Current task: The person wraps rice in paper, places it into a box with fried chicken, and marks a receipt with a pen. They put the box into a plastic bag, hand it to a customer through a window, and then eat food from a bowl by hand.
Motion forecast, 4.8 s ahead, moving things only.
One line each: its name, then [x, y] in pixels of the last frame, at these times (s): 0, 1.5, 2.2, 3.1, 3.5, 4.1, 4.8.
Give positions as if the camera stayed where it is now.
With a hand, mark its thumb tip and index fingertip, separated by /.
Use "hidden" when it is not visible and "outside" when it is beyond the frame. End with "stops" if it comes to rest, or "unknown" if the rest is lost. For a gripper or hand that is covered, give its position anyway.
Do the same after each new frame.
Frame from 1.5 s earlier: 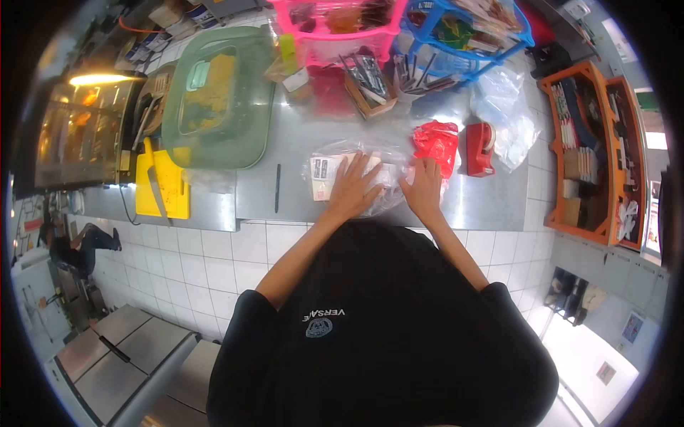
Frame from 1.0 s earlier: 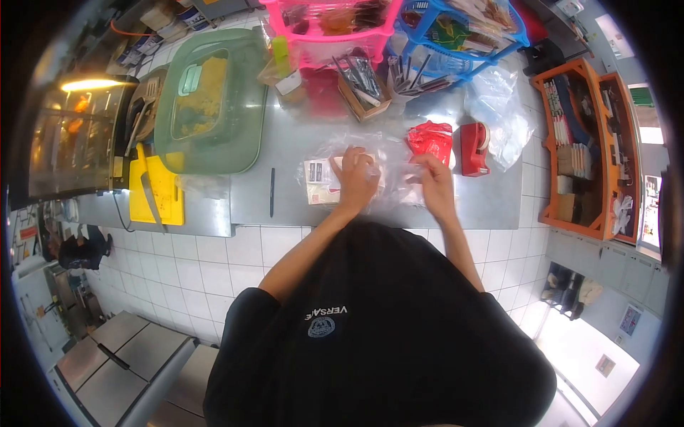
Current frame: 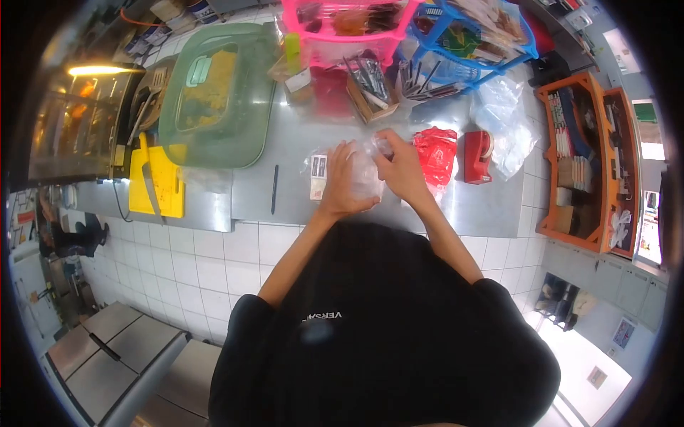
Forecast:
white and red food box: [342, 178] [358, 171] [369, 157] [355, 176] [363, 171] [353, 167] [350, 166]
clear plastic bag: [361, 173] [345, 165] [365, 193] [352, 157] [360, 146] [346, 163] [369, 173]
left hand: [378, 187]/[365, 153] [359, 158]/[356, 151] [375, 178]/[369, 164] [367, 171]/[360, 163] [380, 167]/[371, 157] [365, 172]/[361, 165] [370, 175]/[372, 161]
right hand: [369, 159]/[367, 145] [399, 212]/[411, 162] [404, 180]/[399, 199] [472, 83]/[469, 80] [377, 182]/[372, 186] [368, 176]/[363, 176] [364, 175]/[359, 176]

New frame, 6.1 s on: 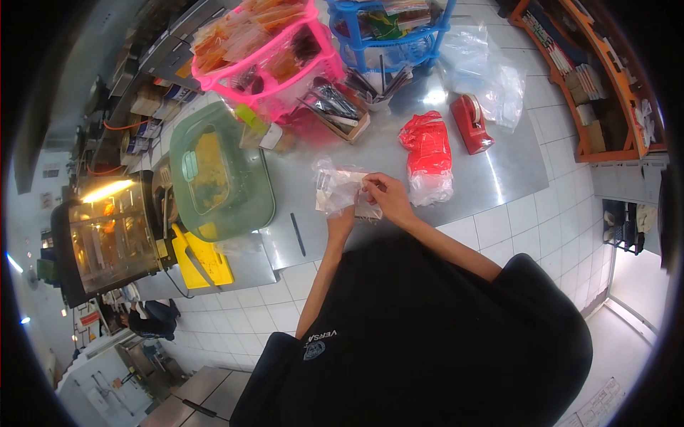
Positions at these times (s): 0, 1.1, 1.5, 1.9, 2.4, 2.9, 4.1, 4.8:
clear plastic bag: [341, 187] [343, 182] [344, 181] [344, 180] [346, 179] [345, 177] [340, 173] [341, 173]
right hand: [367, 183]/[364, 183] [364, 185]/[364, 183] [366, 186]/[365, 184] [365, 187]/[366, 184] [365, 188]/[367, 184] [368, 188]/[367, 183] [357, 208]/[355, 213] [367, 183]/[366, 178]

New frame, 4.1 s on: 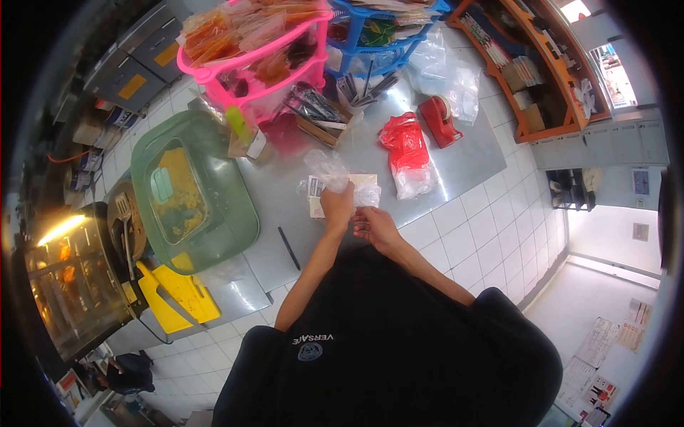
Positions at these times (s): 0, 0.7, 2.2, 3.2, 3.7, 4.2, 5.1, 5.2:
white and red food box: [343, 195] [343, 195] [350, 195] [552, 157] [585, 136] [571, 81] [577, 65] [577, 65]
clear plastic bag: [333, 176] [338, 175] [344, 182] [560, 153] [589, 134] [576, 81] [579, 62] [579, 62]
left hand: [350, 183]/[345, 181] [355, 185]/[350, 178] [347, 183]/[345, 182] [541, 157]/[535, 141] [587, 138]/[587, 133] [507, 99]/[502, 97] [519, 48]/[515, 48] [521, 50]/[518, 51]
right hand: [360, 208]/[357, 213] [366, 183]/[362, 178] [370, 219]/[363, 209] [556, 168]/[555, 162] [583, 136]/[583, 136] [578, 81]/[576, 85] [552, 36]/[554, 36] [552, 36]/[554, 36]

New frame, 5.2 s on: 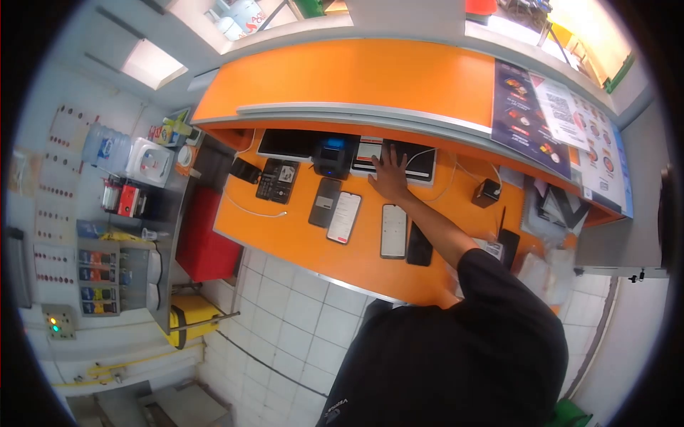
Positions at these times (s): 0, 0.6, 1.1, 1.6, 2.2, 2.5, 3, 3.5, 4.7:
white and red food box: [486, 252] [486, 252] [481, 273] [484, 272] [586, 165] [556, 109] [562, 109] hidden hidden
clear plastic bag: [486, 251] [486, 251] [482, 274] [486, 275] [598, 156] [570, 103] [571, 103] hidden hidden
left hand: [358, 361]/[357, 361] [325, 284]/[325, 280] [347, 305]/[347, 302] [421, 307]/[415, 301] [587, 190]/[592, 145] [571, 144]/[566, 105] [552, 192]/[553, 164] [403, 173]/[384, 159] [467, 397]/[466, 391]
right hand: [371, 176]/[375, 156] [369, 274]/[373, 277] [484, 261]/[498, 252] [480, 293]/[487, 289] [605, 137]/[601, 124] [574, 83]/[570, 77] [605, 142]/[601, 135] [444, 339]/[444, 338] outside

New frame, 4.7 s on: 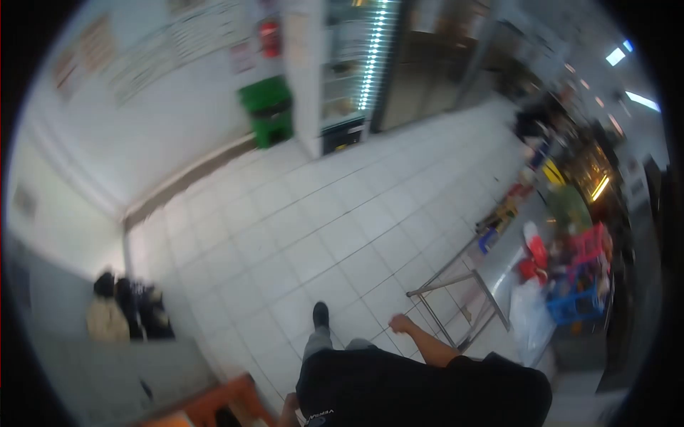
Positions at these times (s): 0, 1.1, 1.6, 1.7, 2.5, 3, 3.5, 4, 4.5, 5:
left hand: [304, 390]/[302, 392] [394, 152]/[391, 154] [465, 108]/[462, 110] [467, 116]/[465, 118] [508, 104]/[508, 106] [507, 107]/[505, 108] [518, 96]/[517, 97] [520, 94]/[519, 95] [520, 91]/[518, 91] [526, 99]/[525, 99]
right hand: [390, 329]/[391, 327] [457, 204]/[457, 206] [482, 174]/[482, 178] [504, 147]/[504, 150] [517, 147]/[517, 149] [539, 113]/[538, 114] [526, 126]/[526, 128] [533, 98]/[532, 100] [535, 93]/[534, 95] [537, 112]/[536, 114]

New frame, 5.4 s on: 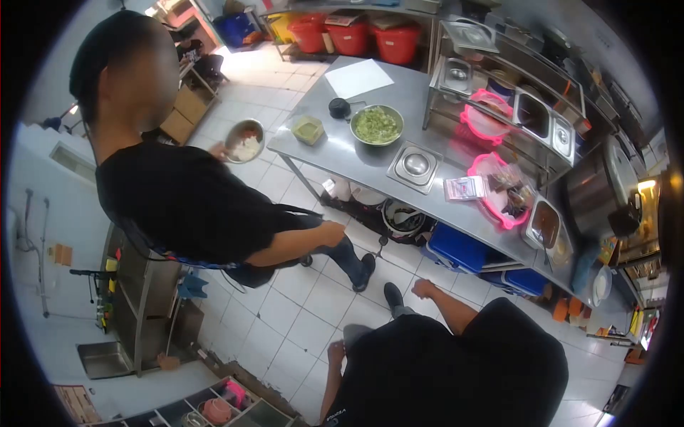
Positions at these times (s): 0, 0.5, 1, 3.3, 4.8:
left hand: [345, 342]/[343, 340] [334, 289]/[335, 292] [299, 253]/[301, 255] [174, 163]/[175, 165] [162, 80]/[162, 82]
right hand: [413, 289]/[418, 293] [391, 262]/[395, 262] [307, 201]/[312, 203] [202, 126]/[203, 127] [182, 90]/[184, 92]

